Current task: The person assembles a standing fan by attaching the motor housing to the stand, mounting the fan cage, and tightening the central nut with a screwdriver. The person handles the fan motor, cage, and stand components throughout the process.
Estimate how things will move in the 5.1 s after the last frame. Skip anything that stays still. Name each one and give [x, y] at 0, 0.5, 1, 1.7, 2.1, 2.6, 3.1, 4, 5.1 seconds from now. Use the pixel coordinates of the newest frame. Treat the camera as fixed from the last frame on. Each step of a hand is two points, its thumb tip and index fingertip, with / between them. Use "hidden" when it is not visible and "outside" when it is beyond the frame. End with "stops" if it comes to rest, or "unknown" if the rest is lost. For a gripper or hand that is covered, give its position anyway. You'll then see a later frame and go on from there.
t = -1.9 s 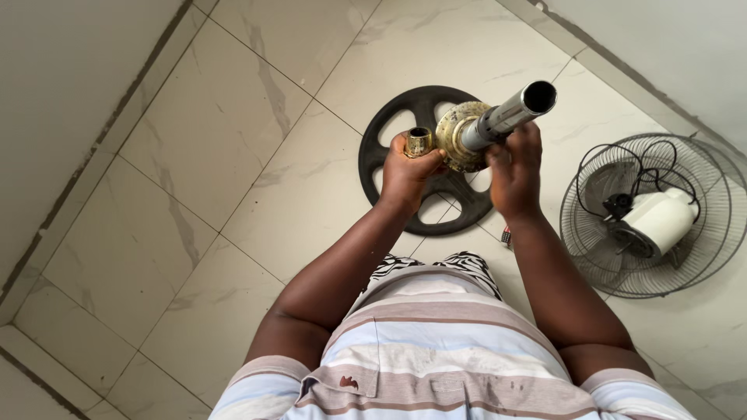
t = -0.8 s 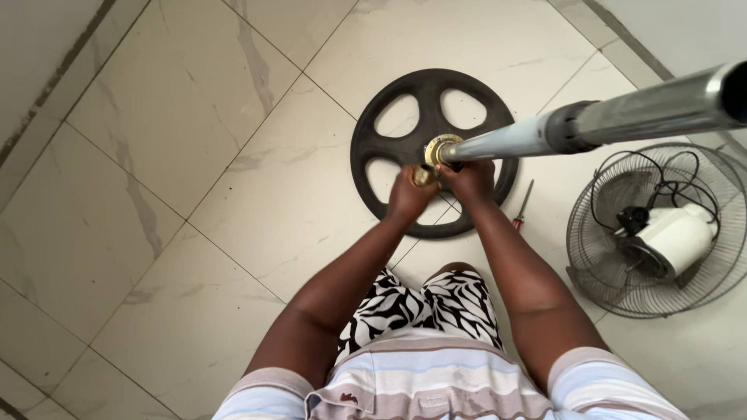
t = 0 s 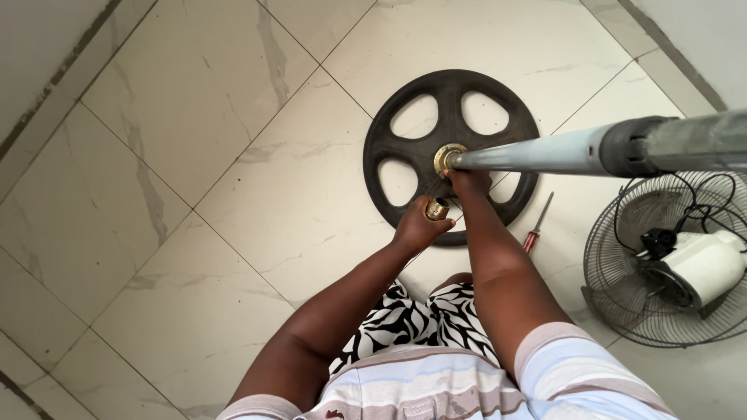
gold flared base collar: [451, 161] [434, 175] stops
gold locking sleeve nut: [437, 210] [436, 220] [445, 233] [447, 237] [455, 203] [451, 197] [450, 196] [450, 205] [447, 217]
left hand: [455, 223]/[437, 208] [456, 234]/[440, 217] [466, 256]/[455, 224] [452, 268]/[457, 230] [456, 233]/[462, 178] [460, 223]/[459, 189] [458, 217]/[462, 190] [457, 207]/[462, 190] [460, 212]/[464, 193]
right hand: [445, 172]/[465, 155] [439, 204]/[466, 174] [461, 248]/[446, 227] [460, 257]/[480, 232] [444, 210]/[448, 199] [445, 207]/[449, 193] [447, 207]/[455, 185] [439, 209]/[456, 186] [476, 228]/[478, 192]

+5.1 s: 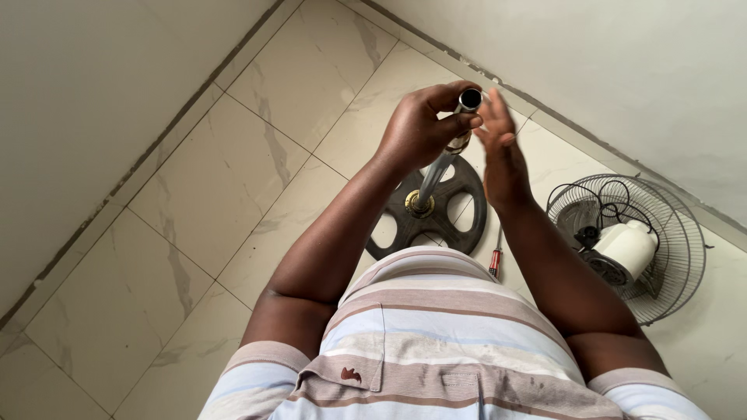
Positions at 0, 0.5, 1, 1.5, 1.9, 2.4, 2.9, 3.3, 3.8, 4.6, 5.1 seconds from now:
gold locking sleeve nut: [458, 142] [457, 145] [464, 139] [467, 144] [464, 148] [456, 138] [472, 150] [471, 153] [495, 160] [571, 160] [571, 160]
left hand: [479, 117]/[477, 85] [478, 116]/[478, 86] [480, 117]/[483, 87] [482, 123]/[481, 91] [476, 127]/[478, 95] [479, 126]/[474, 97] [476, 130]/[474, 101] [469, 137]/[470, 108] [463, 139]/[465, 116] [500, 211]/[494, 189] [554, 274]/[573, 246]
right hand: [515, 141]/[498, 98] [459, 155]/[451, 119] [451, 153]/[452, 125] [449, 153]/[458, 127] [444, 163]/[443, 126] [439, 149]/[452, 133] [434, 160]/[438, 133] [436, 156]/[452, 136] [430, 159]/[453, 140] [448, 208]/[495, 172] [527, 265]/[547, 262]

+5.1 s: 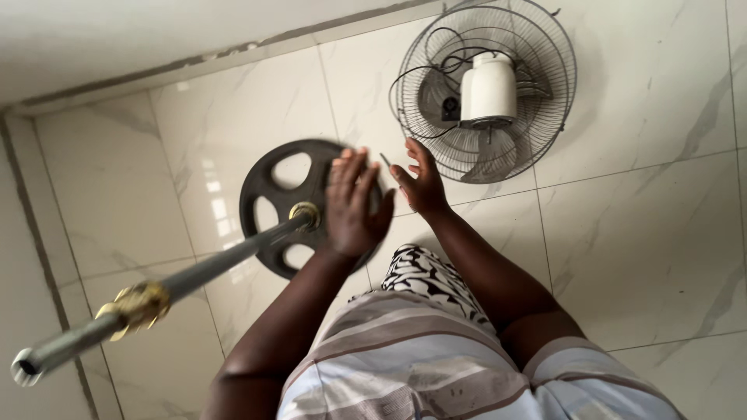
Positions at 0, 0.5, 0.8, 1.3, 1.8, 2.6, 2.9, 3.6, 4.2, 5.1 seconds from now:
white fan motor housing: [489, 92] [489, 92] [489, 92] [496, 62] [491, 62] [474, 102] [478, 101] [424, 55] outside outside
left hand: [392, 192]/[375, 164] [463, 180]/[462, 143] [473, 143]/[453, 111] [474, 120]/[450, 101] [470, 121]/[446, 106] [457, 145]/[436, 122] [456, 154]/[437, 117] [435, 116]/[392, 40] [186, 213]/outside outside
right hand: [392, 170]/[410, 140] [468, 136]/[483, 129] [496, 99]/[517, 97] [484, 87]/[515, 88] [468, 106]/[485, 90] [487, 122]/[468, 130] [493, 133]/[469, 132] [491, 93]/[458, 59] [321, 21]/outside outside

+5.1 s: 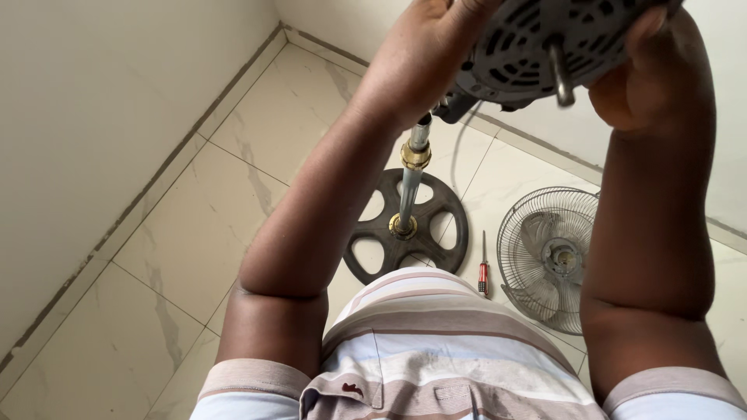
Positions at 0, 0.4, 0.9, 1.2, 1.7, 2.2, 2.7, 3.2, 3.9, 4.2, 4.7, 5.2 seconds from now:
white fan motor housing: [549, 35] [513, 24] [490, 28] [491, 33] [479, 48] [481, 52] [479, 55] [481, 52] [482, 51] [487, 53] [468, 54] [469, 67]
left hand: outside/[504, 12] outside/[460, 12] [417, 14]/outside [411, 48]/outside [404, 96]/[394, 13] [431, 117]/[384, 40] [407, 94]/[391, 24] [412, 91]/[391, 22] [400, 84]/[404, 63] [443, 126]/[441, 96] [459, 131]/[446, 96] [439, 129]/[446, 127]
right hand: [647, 33]/[578, 2] outside outside/[528, 6] [574, 33]/outside [541, 89]/outside [569, 67]/outside [544, 87]/outside [536, 93]/outside [566, 60]/[518, 33] [582, 47]/[527, 29] [474, 97]/[479, 75] [464, 128]/[470, 98]

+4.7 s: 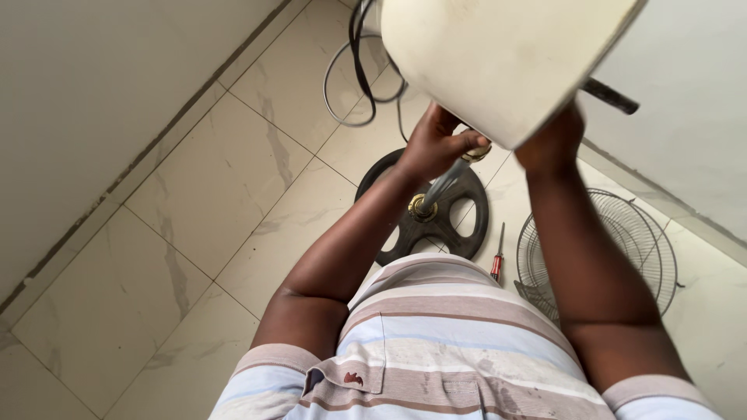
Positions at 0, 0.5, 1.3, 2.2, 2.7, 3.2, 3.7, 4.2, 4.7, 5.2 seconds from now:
white fan motor housing: [508, 56] [506, 70] [530, 83] [521, 74] [568, 64] [579, 44] [563, 61] [537, 73] [496, 78] [504, 86]
left hand: [488, 138]/[477, 98] [466, 131]/[473, 130] [463, 143]/[468, 149] [469, 101]/[479, 98] [499, 65]/[507, 61] [522, 42]/[528, 49] [498, 67]/[514, 56] [470, 83]/[486, 78] [441, 103]/[455, 97] [452, 121]/[456, 126]
right hand: [508, 103]/[516, 80] [493, 135]/[503, 104] [519, 117]/[527, 94] [512, 115]/[524, 90] [540, 83]/[541, 73] [556, 53]/[546, 43] [517, 106]/[537, 76] [475, 136]/[495, 110] [486, 162]/[506, 121] [482, 172]/[520, 131]

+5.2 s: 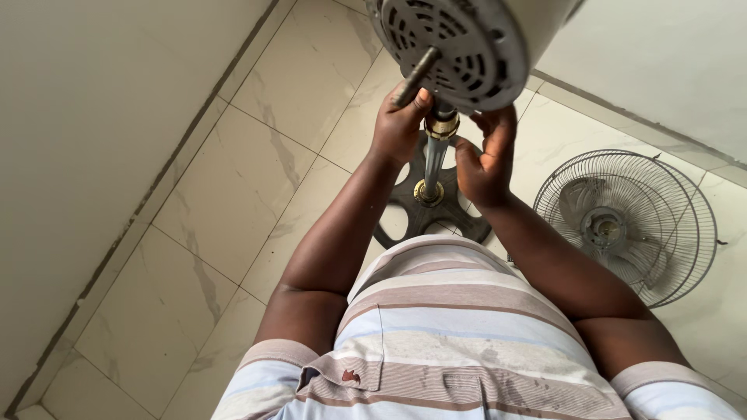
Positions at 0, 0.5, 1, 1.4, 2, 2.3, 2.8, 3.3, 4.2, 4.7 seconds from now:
white fan motor housing: [473, 44] [494, 44] [483, 33] [500, 23] [483, 22] [476, 24] [471, 32] [479, 31] [465, 25] [491, 28]
left hand: [425, 91]/[431, 95] [429, 84]/[444, 76] [435, 87]/[446, 81] [448, 99]/[444, 79] [464, 107]/[452, 88] [468, 108]/[459, 97] [472, 111]/[460, 89] [465, 118]/[462, 99] [424, 64]/[440, 60] [429, 63]/[446, 57]
right hand: [462, 141]/[494, 91] [463, 127]/[495, 73] [508, 65]/[502, 47] [508, 33]/[487, 31] [589, 2]/outside outside outside [523, 7]/[499, 9] [479, 87]/[474, 67] [454, 100]/[465, 82]

